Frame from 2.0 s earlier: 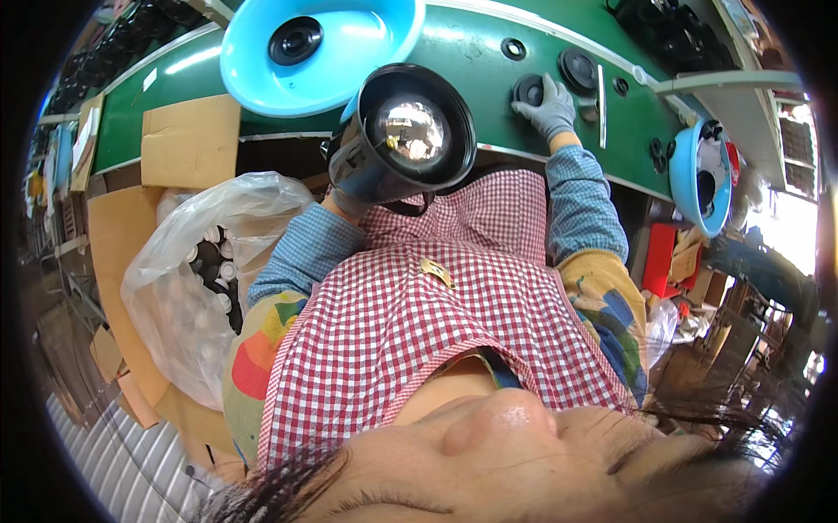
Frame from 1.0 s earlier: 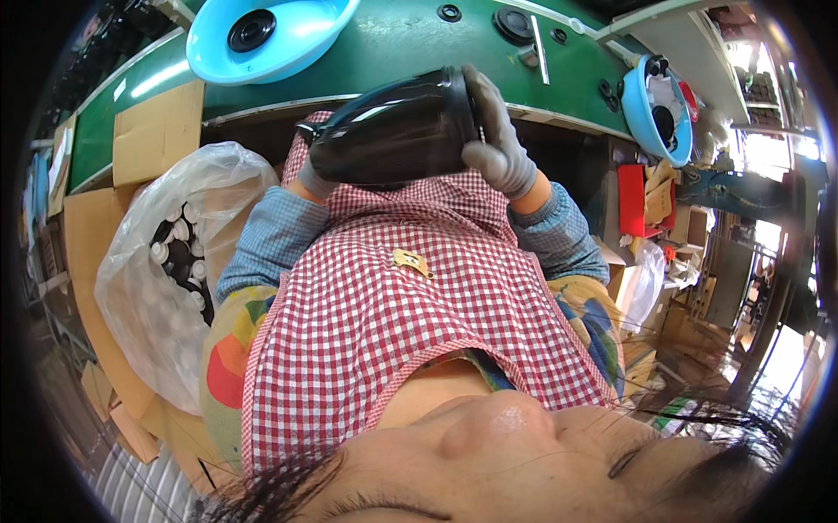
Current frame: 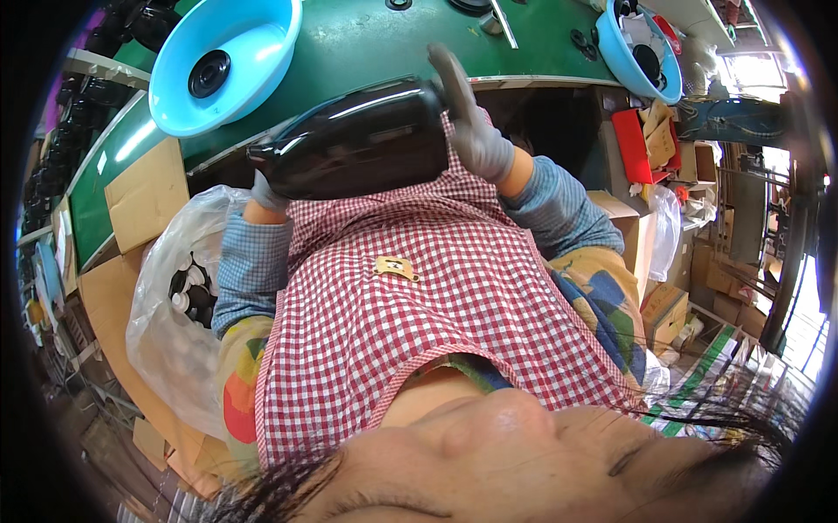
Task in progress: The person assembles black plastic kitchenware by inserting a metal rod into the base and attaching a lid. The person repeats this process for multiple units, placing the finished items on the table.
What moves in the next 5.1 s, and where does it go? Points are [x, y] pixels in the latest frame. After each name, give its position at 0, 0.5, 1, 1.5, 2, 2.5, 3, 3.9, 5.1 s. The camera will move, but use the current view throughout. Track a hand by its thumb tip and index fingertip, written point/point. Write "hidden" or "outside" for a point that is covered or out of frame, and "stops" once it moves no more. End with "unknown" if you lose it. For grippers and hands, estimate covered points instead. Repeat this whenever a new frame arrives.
black thermos jug: [356, 140] [360, 129] [372, 139] [366, 158] [378, 141] [371, 143] [366, 152] [403, 147] [403, 147]
round black base cap: [440, 120] [432, 104] [457, 133] hidden hidden hidden hidden [398, 121] [398, 121]
metal T-handle tool: [500, 21] [500, 21] [500, 21] [500, 21] [500, 21] [500, 21] [500, 21] [514, 34] [405, 122]
left hand: [290, 136]/[313, 115] [285, 127]/[314, 107] [316, 127]/[334, 116] [340, 125]/[343, 119] [374, 196]/[377, 150] [385, 186]/[386, 154] [335, 172]/[347, 175] [327, 147]/[322, 128] [361, 97]/[358, 56]
right hand: [435, 157]/[418, 73] [448, 179]/[430, 64] [469, 137]/[436, 72] [433, 94]/[432, 62] [403, 197]/[384, 140] [400, 182]/[384, 156] [407, 184]/[384, 145] [507, 37]/[498, 21] [431, 48]/[365, 52]

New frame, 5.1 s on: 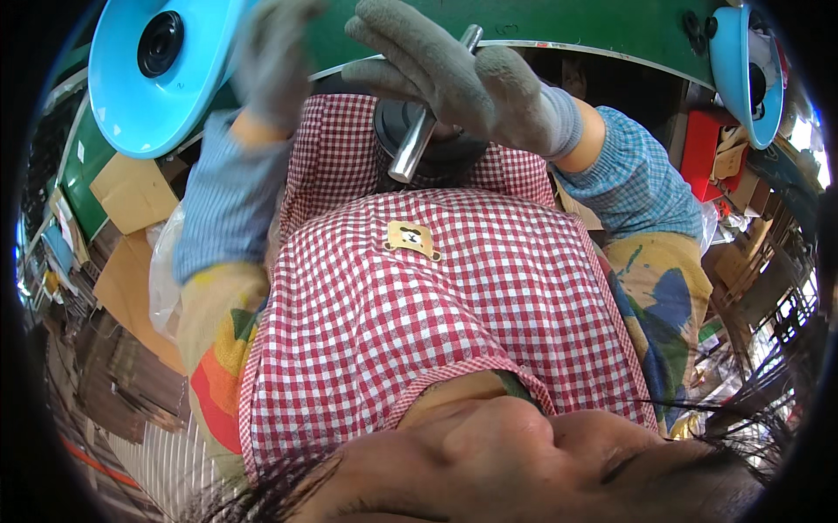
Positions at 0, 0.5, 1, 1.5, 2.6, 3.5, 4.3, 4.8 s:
black thermos jug: [429, 163] [429, 163] [429, 163] [429, 163] [429, 163] [452, 83] [405, 72] [386, 59]
metal T-handle tool: [432, 111] [416, 86] [414, 94] hidden outside outside stops
black and white stopper lid: hidden hidden hidden hidden hidden hidden [312, 129] [301, 110]
left hand: [376, 67]/[371, 16] [372, 135]/[386, 110] [392, 62]/[385, 57] [482, 171]/[480, 132] [214, 152]/[219, 126] [209, 244]/[199, 246] [291, 143]/[294, 84] [319, 123]/[288, 73]
right hand: [471, 12]/[375, 17] [436, 71]/[419, 37] [443, 122]/[392, 35] outside/[346, 18] outside [523, 43]/[513, 28] [497, 36]/[463, 33] [494, 53]/[487, 25]

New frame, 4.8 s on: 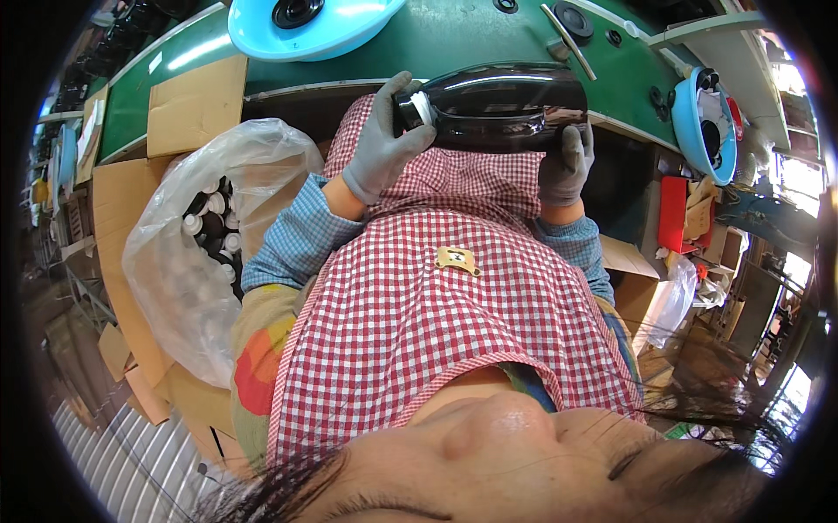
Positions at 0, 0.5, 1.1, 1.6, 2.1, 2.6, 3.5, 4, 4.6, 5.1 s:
black thermos jug: [504, 107] [522, 107] [519, 100] [519, 105] [522, 100] outside outside hidden hidden hidden
black and white stopper lid: [415, 112] [425, 121] [421, 110] [466, 122] [484, 117] outside hidden hidden hidden hidden
black thermos jug: hidden hidden hidden hidden hidden hidden outside [428, 90] [402, 119] [414, 114]
round black base cap: [572, 22] [572, 22] [572, 22] [572, 22] [572, 22] [572, 22] [572, 22] [572, 22] [587, 33] [505, 99]
left hand: [433, 130]/[409, 76] [430, 108]/[439, 86] [425, 138]/[411, 73] [458, 149]/[475, 101] [495, 157]/[531, 96] unknown
right hand: [566, 126]/[564, 101] [596, 143]/[594, 106] [589, 122]/[574, 97] [573, 111]/[559, 89] [559, 92]/[533, 74] outside [695, 43]/[699, 20] [514, 159]/[500, 136] [569, 32]/[604, 11] [512, 169]/[514, 34]

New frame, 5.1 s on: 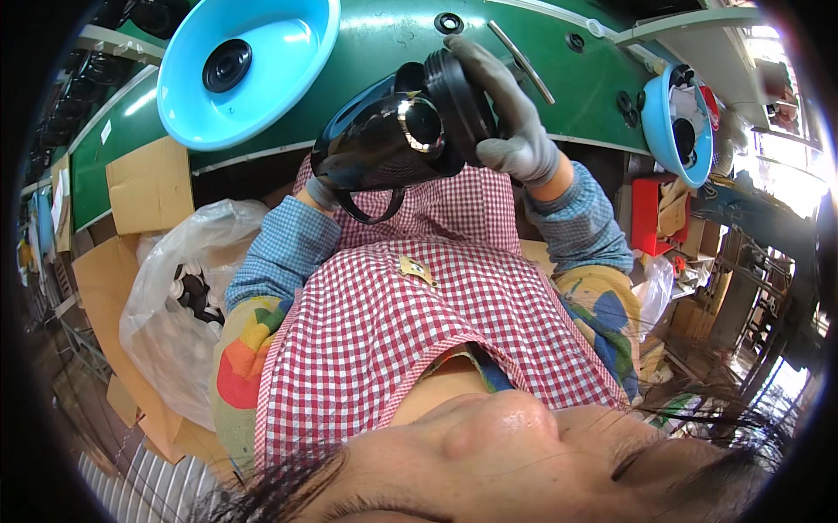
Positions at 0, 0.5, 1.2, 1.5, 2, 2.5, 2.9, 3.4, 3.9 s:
black thermos jug: [382, 137] [376, 218] [423, 244] [462, 244] [457, 239] [476, 256] [463, 219] [444, 204] [496, 224]
round black base cap: [461, 107] [458, 194] [498, 209] [519, 210] [529, 224] [526, 241] [530, 209] hidden hidden
left hand: [387, 134]/[403, 109] [360, 156]/[386, 145] [318, 164]/[348, 154] [335, 173]/[358, 151] [325, 149]/[363, 143] [334, 162]/[379, 156] [332, 147]/[360, 136] [345, 132]/[355, 120] [439, 246]/[454, 185]
right hand: [478, 158]/[462, 51] [460, 223]/[459, 117] [474, 192]/[470, 127] [482, 192]/[485, 143] [507, 189]/[502, 129] [494, 239]/[513, 145] [488, 207]/[497, 133] [478, 162]/[474, 124] [480, 221]/[476, 164]

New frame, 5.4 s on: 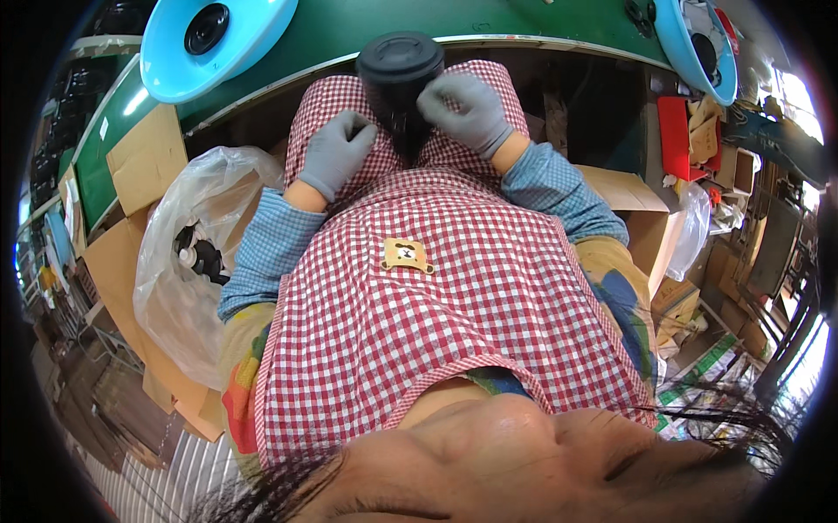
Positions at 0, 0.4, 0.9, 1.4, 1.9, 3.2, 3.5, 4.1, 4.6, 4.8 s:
metal T-handle tool: outside outside outside outside [393, 41] [385, 19] [396, 51] [397, 53] [381, 80] [411, 14]
black thermos jug: [403, 102] [399, 124] [401, 159] stops
round black base cap: [399, 59] [390, 73] [400, 115] stops
left hand: [382, 132]/[371, 124] [390, 135]/[375, 127] [340, 74]/[336, 48] [375, 63]/[372, 51] [381, 81]/[380, 77] [375, 120]/[373, 109] [379, 115]/[376, 99] [395, 97]/[389, 96] [396, 54]/[396, 49] [278, 107]/[283, 76]
right hand: [419, 110]/[423, 80] [403, 93]/[412, 49] outside [455, 66]/[422, 46] [442, 97]/[404, 48] [416, 98]/[417, 64] [404, 97]/[417, 69] [419, 82]/[379, 48] [414, 108]/[381, 57] [443, 41]/outside

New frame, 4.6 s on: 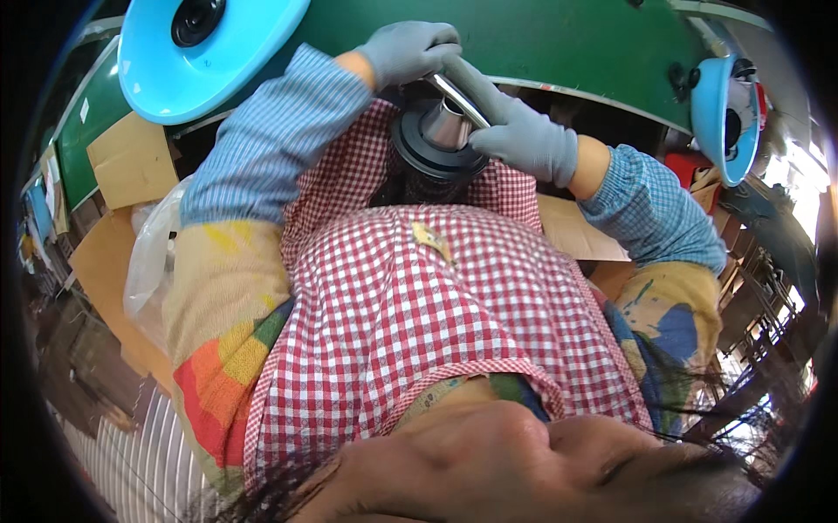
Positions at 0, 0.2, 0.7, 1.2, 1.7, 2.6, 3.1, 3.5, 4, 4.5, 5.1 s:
metal T-handle tool: [453, 107] [499, 28] [533, 0] stops
black thermos jug: [426, 178] [426, 178] [426, 178] [461, 131] [497, 56] [436, 81] [437, 69] [444, 73] [444, 71] [434, 89] [464, 72]
black and white stopper lid: hidden hidden hidden hidden [212, 256] [344, 103] [333, 89] [352, 97] [348, 95] [351, 100] [384, 89]
left hand: [450, 54]/[447, 43] [311, 109]/[320, 71] [204, 267]/[202, 263] [206, 209]/[188, 202] [206, 281]/[198, 239] [365, 115]/[329, 55] [334, 95]/[313, 49] [385, 127]/[350, 51] [389, 132]/[335, 49] [374, 177]/[356, 86] [383, 147]/[340, 47]
right hand: [474, 133]/[440, 61] [513, 57]/outside [488, 109]/[466, 35] [495, 118]/[498, 74] [569, 61]/[544, 49] [509, 84]/[499, 63] [514, 78]/[512, 54] [515, 74]/[509, 54] [512, 75]/[509, 55] [506, 79]/[481, 68] [544, 82]/[517, 65]

